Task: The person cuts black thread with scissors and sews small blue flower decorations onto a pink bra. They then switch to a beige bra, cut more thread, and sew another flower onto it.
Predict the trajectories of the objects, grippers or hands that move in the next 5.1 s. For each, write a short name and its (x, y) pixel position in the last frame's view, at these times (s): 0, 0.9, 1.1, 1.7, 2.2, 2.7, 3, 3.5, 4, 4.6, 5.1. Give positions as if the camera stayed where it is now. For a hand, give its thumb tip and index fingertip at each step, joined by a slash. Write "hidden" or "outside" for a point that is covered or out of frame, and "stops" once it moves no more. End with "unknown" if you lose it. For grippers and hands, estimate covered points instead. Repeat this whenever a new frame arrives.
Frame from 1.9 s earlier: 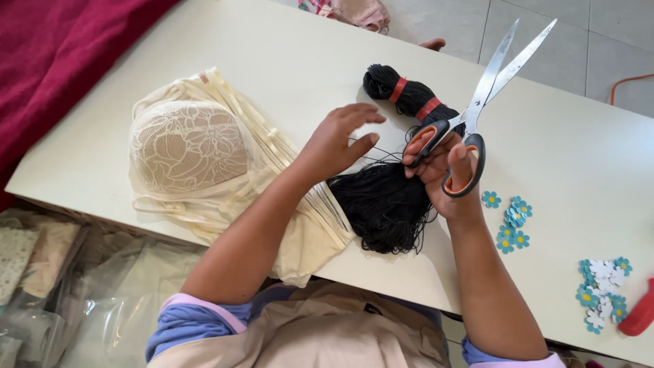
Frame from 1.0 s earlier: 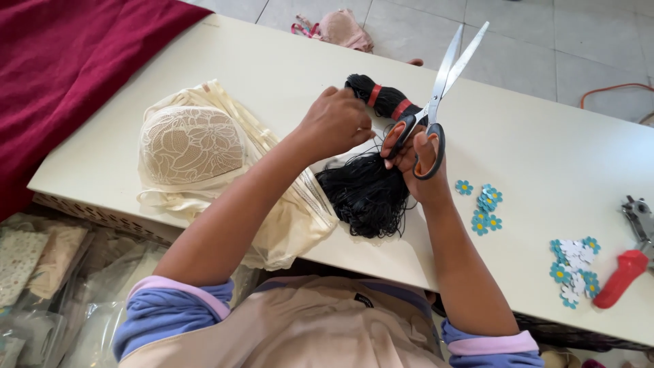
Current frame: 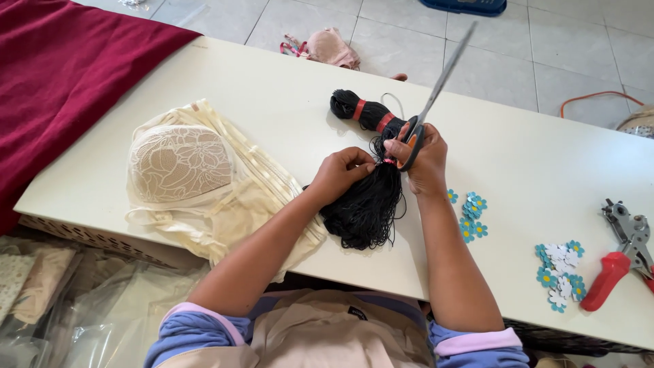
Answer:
scissors with black and orange handles: (423, 114) (422, 112) (425, 113) (394, 146) (387, 181) (397, 193) (396, 192) (396, 197) (386, 199) (388, 203) (390, 204)
left hand: (372, 169)/(371, 164) (384, 165)/(379, 163) (377, 159)/(376, 158) (367, 152)/(365, 160) (368, 149)/(366, 160) (369, 150)/(369, 163) (369, 150)/(370, 160) (367, 148)/(369, 155) (362, 143)/(365, 150) stops
right hand: (385, 141)/(403, 134) (378, 141)/(396, 133) (382, 137)/(400, 132) (398, 181)/(360, 174) (421, 211)/(360, 212) (436, 220)/(373, 228) (436, 218)/(373, 230) (438, 220)/(376, 235) (431, 226)/(371, 243) (428, 222)/(375, 245) (426, 220)/(379, 246)

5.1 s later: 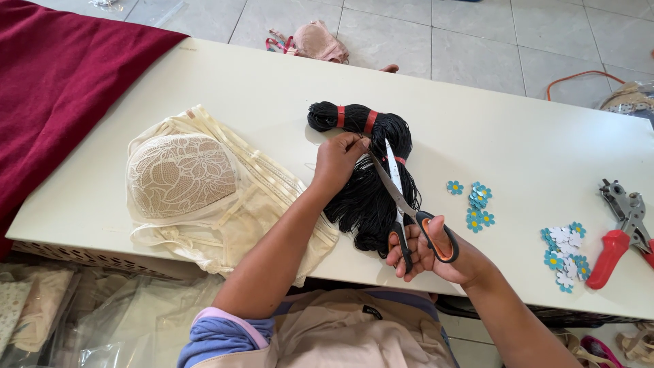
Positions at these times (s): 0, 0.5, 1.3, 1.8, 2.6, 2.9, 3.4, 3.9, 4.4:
scissors with black and orange handles: (401, 200) (395, 186) (389, 175) (388, 168) stops
black thread bundle with red bands: (391, 160) (392, 159) (389, 152) (389, 151) (389, 150) (389, 151) (385, 151) stops
right hand: (440, 215)/(392, 243) (427, 190)/(386, 228) (401, 186)/(395, 226) (399, 170)/(395, 213) (398, 172)/(389, 212) (398, 174)/(388, 212) stops

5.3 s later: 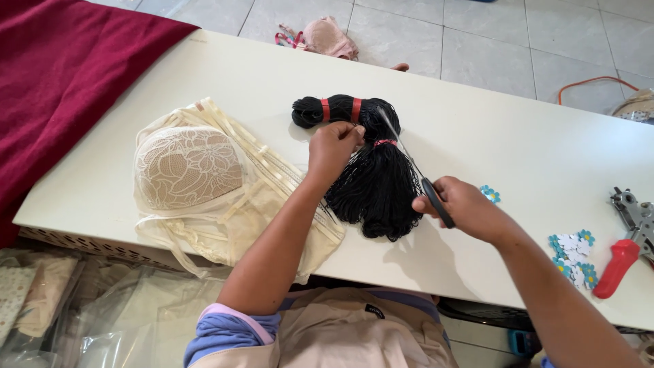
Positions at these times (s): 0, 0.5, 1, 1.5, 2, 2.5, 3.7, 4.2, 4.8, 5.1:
scissors with black and orange handles: (414, 166) (440, 186) (413, 162) (400, 154) (397, 155) (402, 148) (429, 113) stops
black thread bundle with red bands: (384, 144) (386, 145) (385, 145) (383, 144) (383, 144) (379, 144) (388, 143) (382, 114) stops
single strand of black thread: hidden hidden hidden hidden hidden hidden hidden hidden (385, 152) (396, 142)
left hand: (361, 130)/(364, 137) (362, 129)/(359, 144) (364, 129)/(359, 136) (370, 131)/(364, 140) (371, 132)/(366, 143) (367, 123)/(364, 132) (386, 135)/(385, 143) (376, 133)/(378, 142) (390, 146)/(388, 156) (382, 134)/(382, 147)
right hand: (412, 203)/(428, 207) (464, 236)/(474, 222) (431, 213)/(469, 191) (412, 197)/(440, 163) (401, 199)/(431, 169) (413, 180)/(439, 166) (425, 135)/(440, 141) (375, 141)/(399, 118) (394, 153)/(397, 153) (426, 145)/(423, 151)

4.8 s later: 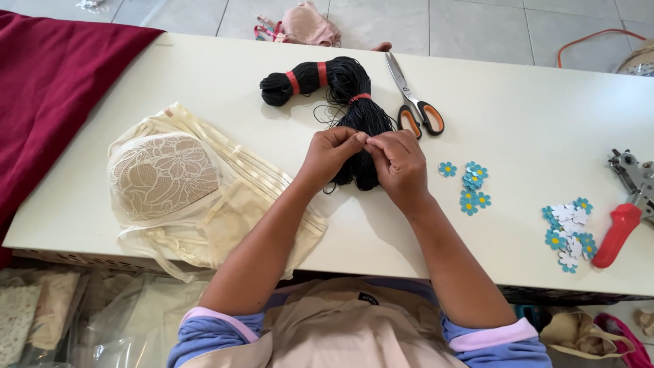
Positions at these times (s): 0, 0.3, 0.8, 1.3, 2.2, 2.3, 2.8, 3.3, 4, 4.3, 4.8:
single strand of black thread: (358, 141) (369, 130) (427, 156) (400, 185) (496, 201) (495, 198) (492, 195) (453, 173) (418, 170) stops
small blue flower decoration: hidden hidden hidden hidden hidden hidden (480, 174) (425, 175) (400, 155) (402, 157) (395, 165)
left hand: (363, 134)/(364, 145) (353, 123)/(356, 137) (358, 133)/(355, 142) (398, 183)/(389, 179) (401, 180)/(396, 180) (401, 180)/(396, 179) (401, 181)/(398, 180) (416, 182)/(415, 163) (391, 157)/(394, 145) (394, 160)/(397, 149) (398, 169)/(398, 149)
right hand: (366, 142)/(368, 141) (399, 130)/(397, 136) (502, 181)/(499, 184) (401, 188)/(398, 183) (512, 166)/(506, 173) (504, 166)/(504, 169) (486, 171)/(491, 175) (435, 168)/(436, 170) (417, 157)/(413, 158) (416, 161)/(408, 165) (410, 168)/(405, 176)

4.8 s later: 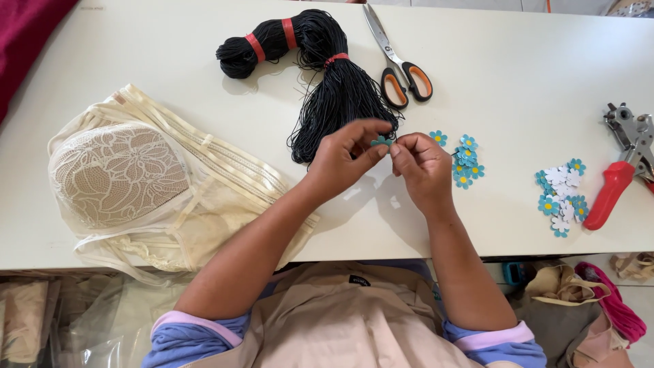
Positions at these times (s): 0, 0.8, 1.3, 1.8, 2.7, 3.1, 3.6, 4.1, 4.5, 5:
single strand of black thread: (405, 151) (423, 156) stops
left hand: (385, 148)/(385, 125) (380, 140)/(377, 136) (381, 146)/(379, 140) (381, 145)/(378, 139) (383, 148)/(380, 142) (382, 146)/(380, 142) (384, 150)/(380, 145) (384, 152)/(383, 146) (376, 139)/(371, 126) (389, 149)/(389, 137)
right hand: (399, 145)/(394, 154) (400, 146)/(395, 155) (394, 152)/(392, 162) (395, 150)/(392, 160) (395, 147)/(392, 156) (397, 146)/(392, 154) (401, 146)/(397, 156) (400, 147)/(395, 158) (398, 137)/(393, 133) (399, 141)/(399, 139)

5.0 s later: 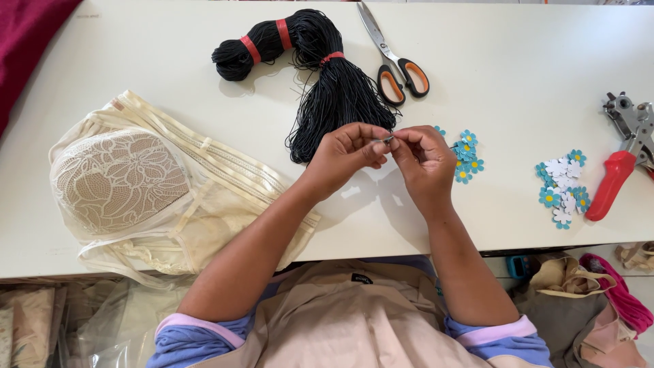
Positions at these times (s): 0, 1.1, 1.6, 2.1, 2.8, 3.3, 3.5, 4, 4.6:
single strand of black thread: (419, 148) (419, 152) (419, 152) (421, 151) (420, 150) (414, 155) (413, 155) (387, 146) (401, 127)
small blue flower decoration: (384, 140) (383, 137) (385, 139) (385, 140) (381, 143) (375, 151) (374, 152) (375, 156) (435, 139)
left hand: (385, 146)/(386, 134) (380, 140)/(381, 134) (383, 141)/(386, 133) (383, 142)/(386, 135) (363, 122)/(381, 138) (373, 153)/(373, 153) (370, 148)/(372, 151) (370, 121)/(366, 116) (304, 74)/(308, 83)
right hand: (395, 138)/(395, 135) (392, 145)/(394, 149) (395, 147)/(394, 151) (398, 148)/(394, 150) (387, 145)/(389, 140) (379, 147)/(378, 143) (377, 148)/(378, 141) (385, 154)/(383, 149) (449, 158)/(436, 147)

